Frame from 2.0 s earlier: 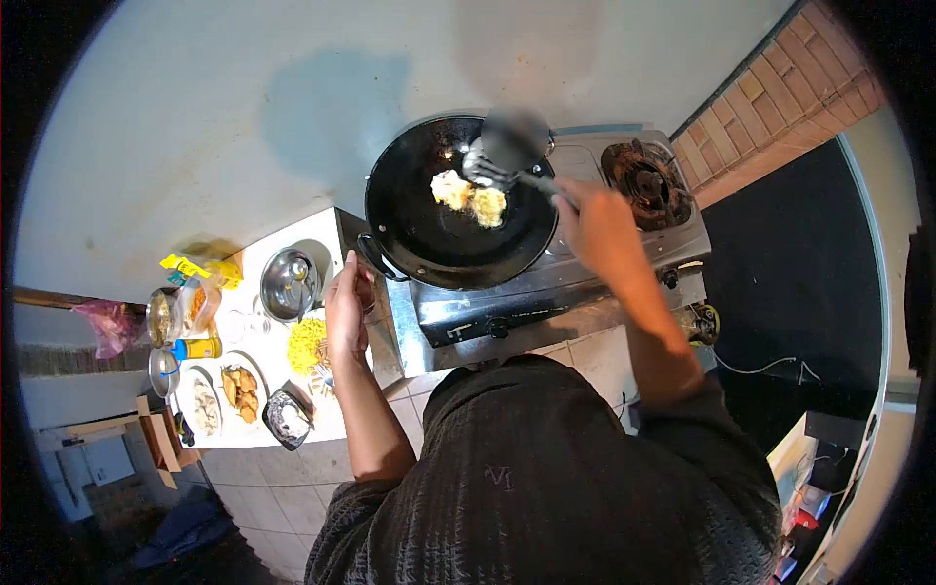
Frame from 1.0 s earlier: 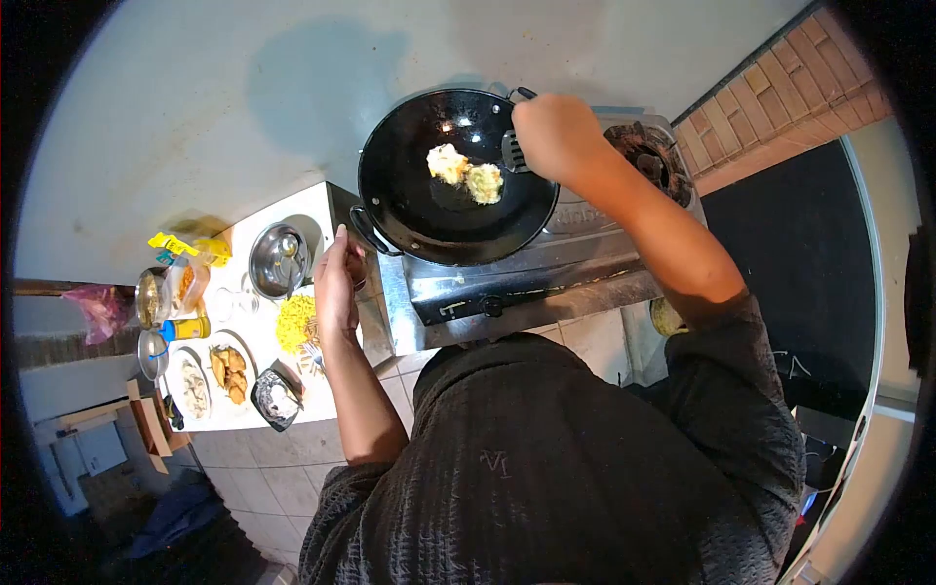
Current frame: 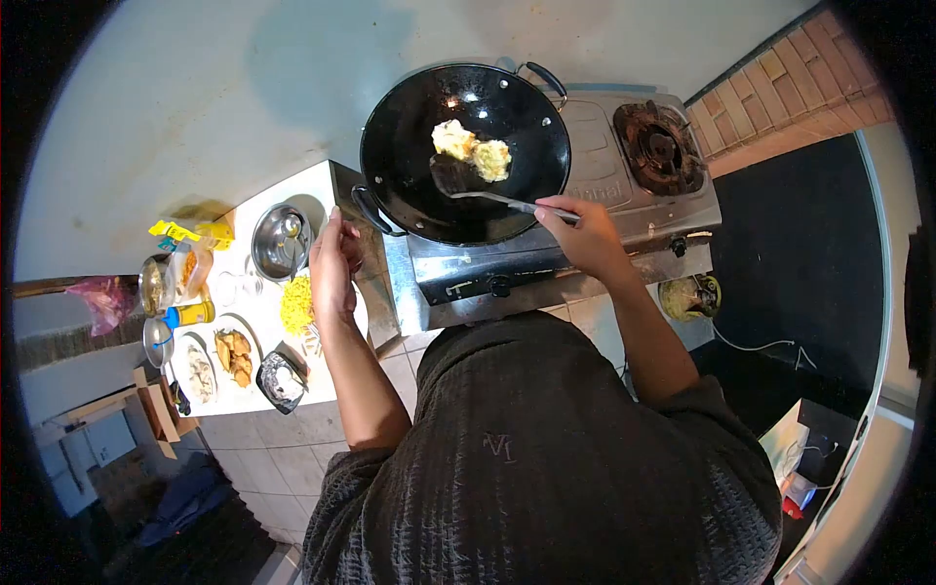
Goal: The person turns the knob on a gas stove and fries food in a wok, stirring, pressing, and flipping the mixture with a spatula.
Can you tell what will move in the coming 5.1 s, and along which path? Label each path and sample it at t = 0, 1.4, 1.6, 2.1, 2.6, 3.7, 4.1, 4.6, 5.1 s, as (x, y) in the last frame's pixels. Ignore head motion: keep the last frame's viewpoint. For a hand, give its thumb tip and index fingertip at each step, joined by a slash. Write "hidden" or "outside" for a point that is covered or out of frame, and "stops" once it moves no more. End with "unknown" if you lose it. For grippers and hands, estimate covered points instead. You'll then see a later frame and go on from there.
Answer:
slotted spatula: (483, 195) (495, 178) (477, 205) (466, 206) (474, 199) (483, 188) (472, 197) (485, 196) (541, 114)
right hand: (540, 217)/(538, 212) (539, 220)/(542, 209) (529, 225)/(530, 214) (520, 222)/(520, 214) (519, 221)/(518, 216) (531, 218)/(531, 210) (527, 221)/(525, 211) (528, 218)/(530, 207) (570, 101)/(578, 98)

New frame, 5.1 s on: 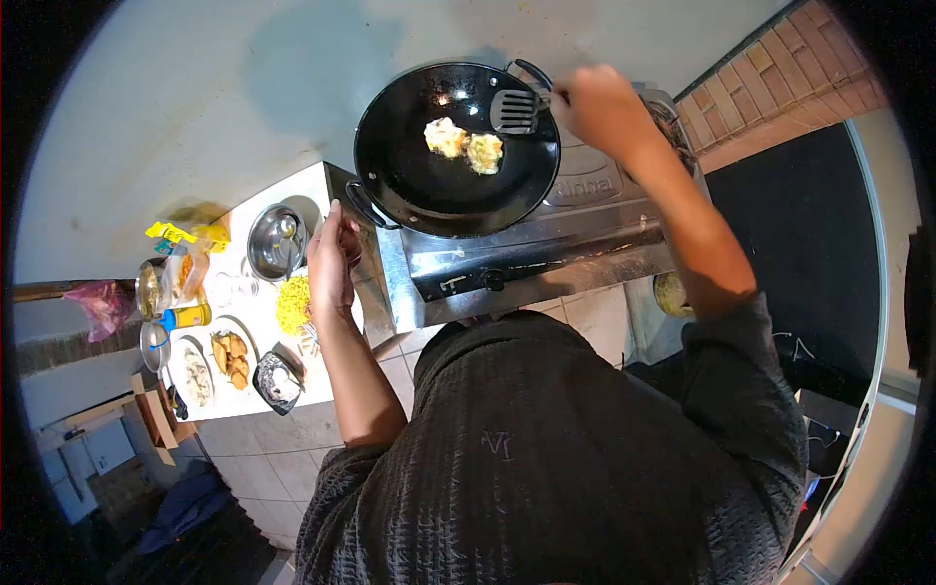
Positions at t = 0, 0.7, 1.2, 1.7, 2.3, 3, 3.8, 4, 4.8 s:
slotted spatula: (529, 107) (524, 115) (504, 132) (492, 113) (511, 93) (509, 134) (488, 113) (493, 134) (484, 127)
greenish yellow fritter: (484, 152) (484, 152) (473, 160) (469, 172) stops
right hand: (557, 93)/(565, 90) (529, 76)/(528, 73) (520, 92)/(518, 92) (523, 97)/(523, 91) (540, 76)/(546, 71) (527, 105)/(541, 102) (513, 87)/(515, 84) (508, 93)/(507, 92) (505, 100)/(506, 97)

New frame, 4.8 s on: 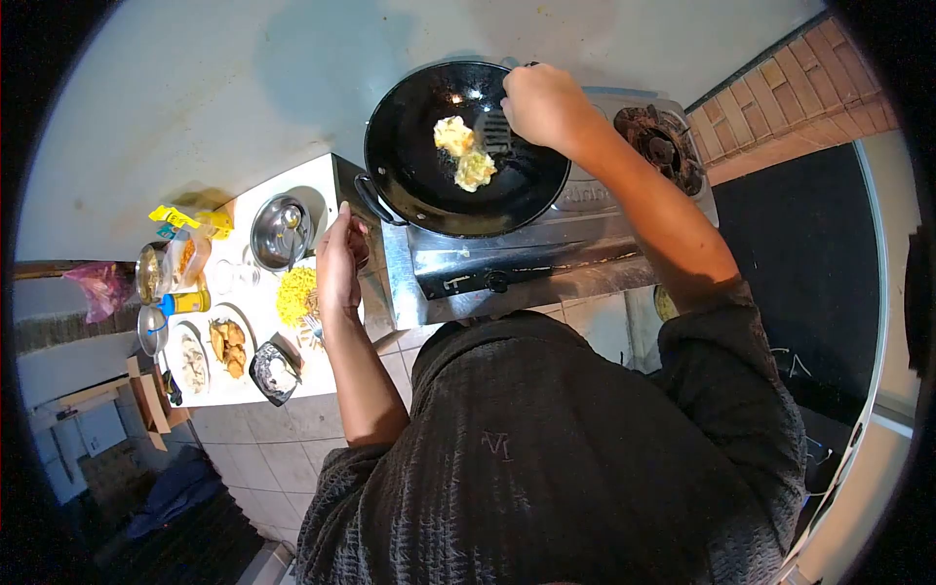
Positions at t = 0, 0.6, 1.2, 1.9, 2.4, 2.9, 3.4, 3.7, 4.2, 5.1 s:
slotted spatula: (497, 127) (501, 126) (513, 112) (511, 129) (518, 123) (524, 113) (510, 125) (504, 133) (503, 127) (455, 114)
right hand: (520, 102)/(521, 99) (529, 107)/(526, 105) (535, 99)/(536, 97) (529, 101)/(534, 99) (536, 99)/(540, 97) (535, 77)/(543, 75) (543, 98)/(544, 97) (540, 106)/(540, 104) (547, 103)/(546, 102) (478, 116)/(483, 117)

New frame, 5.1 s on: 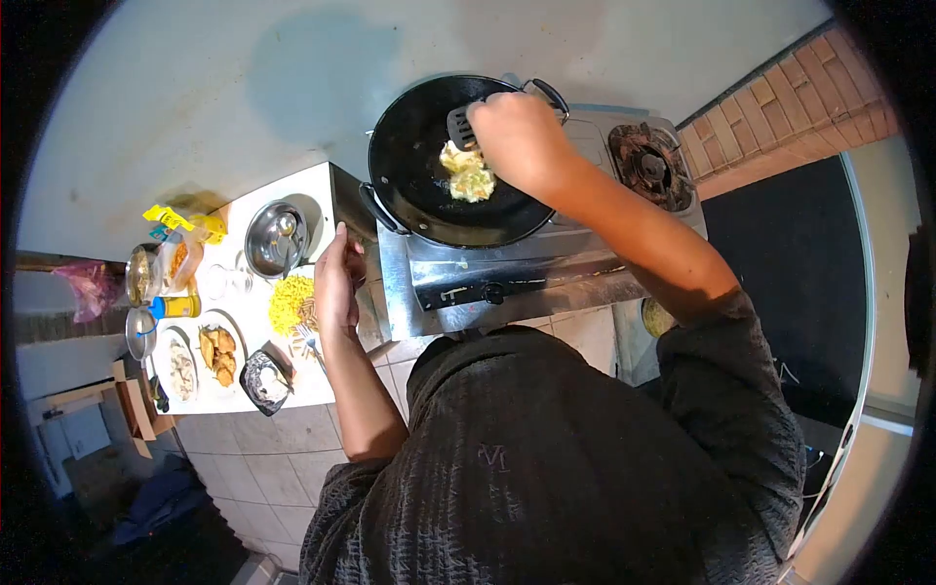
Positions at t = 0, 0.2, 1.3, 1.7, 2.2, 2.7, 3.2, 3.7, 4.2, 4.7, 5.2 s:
slotted spatula: (465, 126) (490, 115) (505, 147) (506, 140) (537, 123) (477, 113) (523, 135) (505, 131) (502, 141) (521, 125) (501, 126)
pale golden fritter: (459, 156) (458, 163) (452, 169) (460, 154) (519, 129) (468, 157) (472, 157) (459, 159) (454, 165) (497, 131) (451, 159)
right hand: (487, 129)/(491, 130) (507, 107)/(514, 105) (540, 122)/(541, 118) (549, 114)/(549, 113) (536, 78)/(537, 73) (435, 67)/(432, 60) (527, 88)/(523, 83) (541, 110)/(538, 106) (540, 109)/(540, 109) (521, 81)/(526, 80) (408, 107)/(404, 102)

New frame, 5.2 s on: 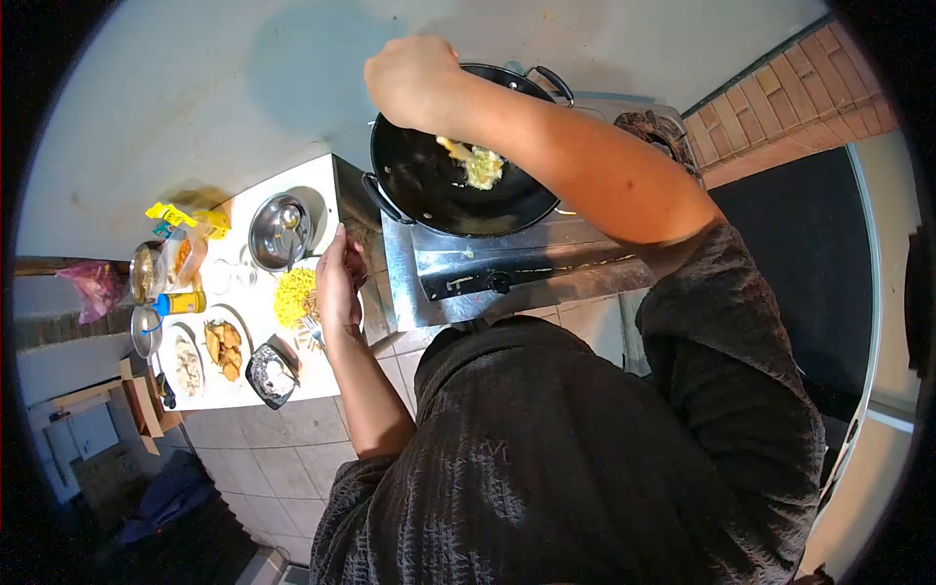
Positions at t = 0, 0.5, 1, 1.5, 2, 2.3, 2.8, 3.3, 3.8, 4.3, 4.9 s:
slotted spatula: (504, 113) (483, 114) (511, 105) (536, 126) (518, 144) (545, 132) (530, 142) (533, 156) (527, 153) (538, 119) (515, 117)
greenish yellow fritter: (484, 168) (484, 168) (484, 168) (484, 168) (480, 167) (503, 146) (485, 155) (495, 175) stops
left hand: (337, 228)/(357, 249) (338, 225)/(352, 246) (339, 207)/(358, 229) (341, 207)/(358, 229) (331, 221)/(350, 239) (331, 217)/(350, 238) (340, 212)/(357, 234) (343, 210)/(357, 231) (352, 191)/(361, 215) stops
right hand: (409, 95)/(405, 91) (487, 80)/(489, 76) (533, 98)/(535, 95) (562, 94)/(559, 91) (561, 123)/(559, 119) (601, 120)/(599, 116) (597, 178)/(594, 160) (613, 188)/(607, 172) (592, 176)/(584, 161) (584, 143)/(585, 127) (558, 144)/(558, 128)

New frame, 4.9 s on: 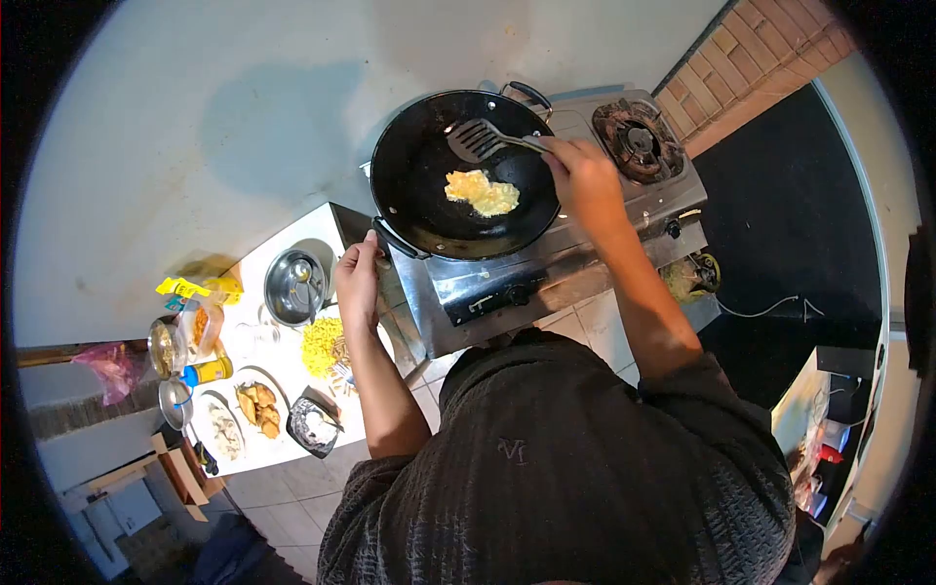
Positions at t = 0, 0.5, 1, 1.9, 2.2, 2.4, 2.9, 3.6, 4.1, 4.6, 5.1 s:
slotted spatula: (505, 139) (529, 156) (534, 172) (551, 143) (549, 146) (546, 146) (553, 150) (519, 170) (532, 146) (542, 163) (511, 160)
pale golden fritter: (467, 186) (467, 186) (467, 186) (467, 186) (467, 186) (467, 186) (467, 186) (469, 186) (477, 163) (466, 164) (453, 158)
left hand: (370, 233)/(382, 255) (376, 235)/(386, 262) (384, 235)/(394, 262) (382, 238)/(394, 258) (382, 241)/(396, 258) (382, 244)/(398, 262) (390, 255)/(405, 269) (393, 262)/(414, 288) (388, 277)/(410, 301) (393, 265)/(413, 291) (392, 273)/(412, 297)
right hand: (549, 157)/(546, 142) (596, 192)/(590, 192) (579, 216)/(578, 210) (597, 177)/(598, 167) (598, 176)/(597, 167) (597, 175)/(594, 167) (604, 181)/(601, 171) (563, 182)/(560, 170) (567, 168)/(564, 154) (583, 178)/(578, 164) (558, 177)/(553, 164)

